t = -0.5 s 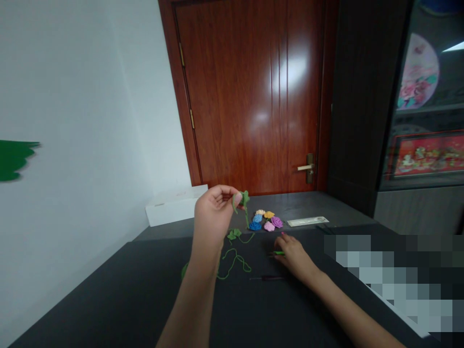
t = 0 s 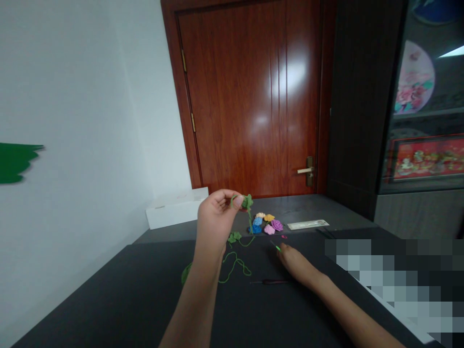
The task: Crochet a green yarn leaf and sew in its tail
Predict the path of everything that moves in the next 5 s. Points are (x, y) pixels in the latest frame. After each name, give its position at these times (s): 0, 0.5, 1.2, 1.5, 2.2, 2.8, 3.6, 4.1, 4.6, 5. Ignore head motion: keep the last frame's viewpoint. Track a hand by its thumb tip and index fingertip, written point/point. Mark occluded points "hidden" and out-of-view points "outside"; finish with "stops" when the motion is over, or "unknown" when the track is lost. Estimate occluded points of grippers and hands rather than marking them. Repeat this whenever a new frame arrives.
green crocheted leaf with yarn tail: (247, 202) (248, 201) (246, 204) (246, 205) (244, 204) (243, 206) (243, 210) (254, 213) stops
green thread snips: (278, 248) (261, 197) (262, 200) (265, 199) (270, 200) (284, 252) (296, 256) stops
clear plastic needle package: (307, 224) (307, 224) (307, 224) (307, 224) (307, 224) (307, 224) (307, 224) (310, 224) (296, 211) (285, 202)
left hand: (245, 198)/(244, 201) (247, 199)/(244, 200) (243, 198)/(240, 199) (242, 199)/(240, 202) (241, 199)/(239, 201) (244, 200)/(241, 201) (247, 204)/(244, 203) (256, 208)/(254, 208) stops
right hand: (273, 248)/(276, 255) (246, 205)/(255, 205) (250, 206)/(260, 215) (252, 205)/(261, 216) (262, 202)/(262, 211) (289, 256)/(289, 252) (326, 237)/(330, 232) (300, 228)/(301, 221) unknown

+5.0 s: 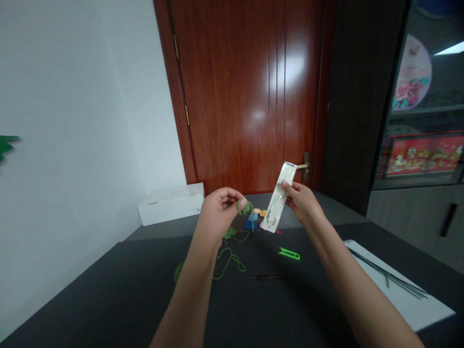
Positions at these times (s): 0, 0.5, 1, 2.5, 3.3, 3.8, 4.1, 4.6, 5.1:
green crocheted leaf with yarn tail: (246, 208) (251, 211) (255, 209) (221, 188) (225, 189) (225, 188) (226, 189) (220, 188) (221, 189)
clear plastic needle package: (278, 197) (258, 210) (252, 200) (216, 188) stops
left hand: (247, 201)/(245, 202) (255, 206)/(250, 205) (258, 205)/(253, 204) (217, 187)/(214, 187) (219, 187)/(218, 188) (219, 187)/(218, 188) (220, 187)/(219, 188) (215, 186)/(212, 187) (216, 188)/(214, 188)
right hand: (280, 179)/(277, 186) (262, 178)/(266, 196) (250, 190)/(252, 196) (247, 211)/(249, 214) (249, 203)/(246, 201) (249, 203)/(245, 205) (250, 207)/(246, 204) (245, 205)/(245, 205) (244, 210)/(245, 215)

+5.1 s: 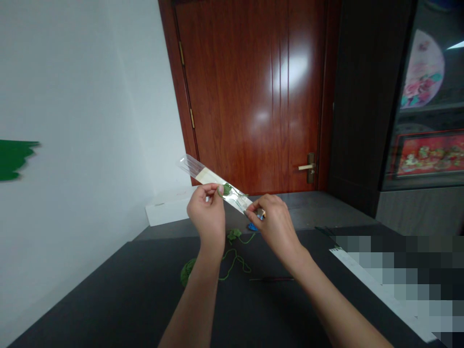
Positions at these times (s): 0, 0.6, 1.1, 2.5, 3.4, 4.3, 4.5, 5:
green crocheted leaf with yarn tail: (227, 189) (229, 191) (231, 192) (250, 196) (249, 191) (257, 209) (260, 209) (244, 198)
clear plastic needle package: (220, 186) (221, 185) (222, 186) (276, 230) stops
metal yarn needle: hidden hidden hidden hidden (256, 180) (260, 185) (264, 184) (251, 206)
left hand: (222, 188)/(220, 188) (225, 189)/(223, 189) (225, 189)/(223, 190) (246, 193)/(242, 193) (252, 199)/(245, 182) (259, 202)/(257, 201) (261, 207)/(257, 203) (246, 198)/(240, 190)

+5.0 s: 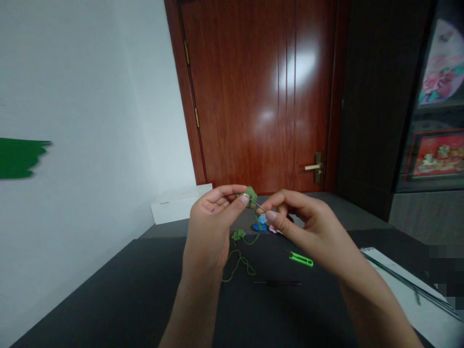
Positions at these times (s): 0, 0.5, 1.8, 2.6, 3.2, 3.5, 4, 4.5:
right hand: (264, 214)/(261, 214) (266, 212)/(257, 209) (268, 211)/(256, 206) (270, 209)/(258, 207) (270, 211)/(260, 208) (270, 211)/(260, 208) (271, 211)/(260, 207) (265, 210)/(253, 207)

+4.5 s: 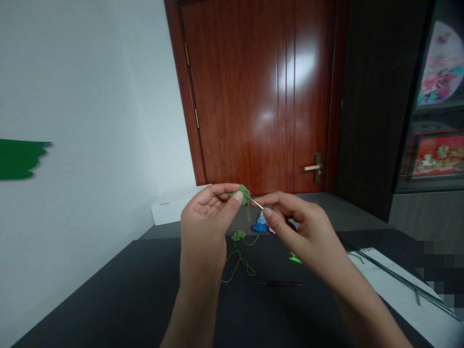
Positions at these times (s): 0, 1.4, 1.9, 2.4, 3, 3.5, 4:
green crocheted leaf with yarn tail: (244, 194) (235, 190) (236, 189) (237, 190) (230, 186) (232, 186) (234, 187)
metal yarn needle: (256, 203) (245, 200) (246, 197) (244, 190) (235, 185) stops
left hand: (246, 195)/(239, 188) (238, 194)/(229, 193) (238, 194)/(230, 195) (243, 197)/(235, 199) (231, 191)/(225, 191) (235, 191)/(228, 194) (236, 192)/(229, 193)
right hand: (264, 212)/(252, 209) (248, 212)/(243, 211) (248, 207)/(250, 214) (247, 201)/(251, 213) (232, 202)/(240, 216) (233, 203)/(243, 213) (231, 204)/(242, 212)

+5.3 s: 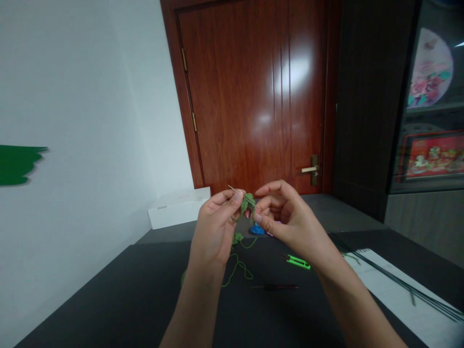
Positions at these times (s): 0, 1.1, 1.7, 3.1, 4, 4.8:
metal yarn needle: (239, 194) (252, 196) (255, 200) (256, 202) (256, 201) (250, 196)
right hand: (251, 215)/(261, 197) (260, 203)/(262, 205) (259, 205)/(257, 205) (261, 205)/(262, 208) stops

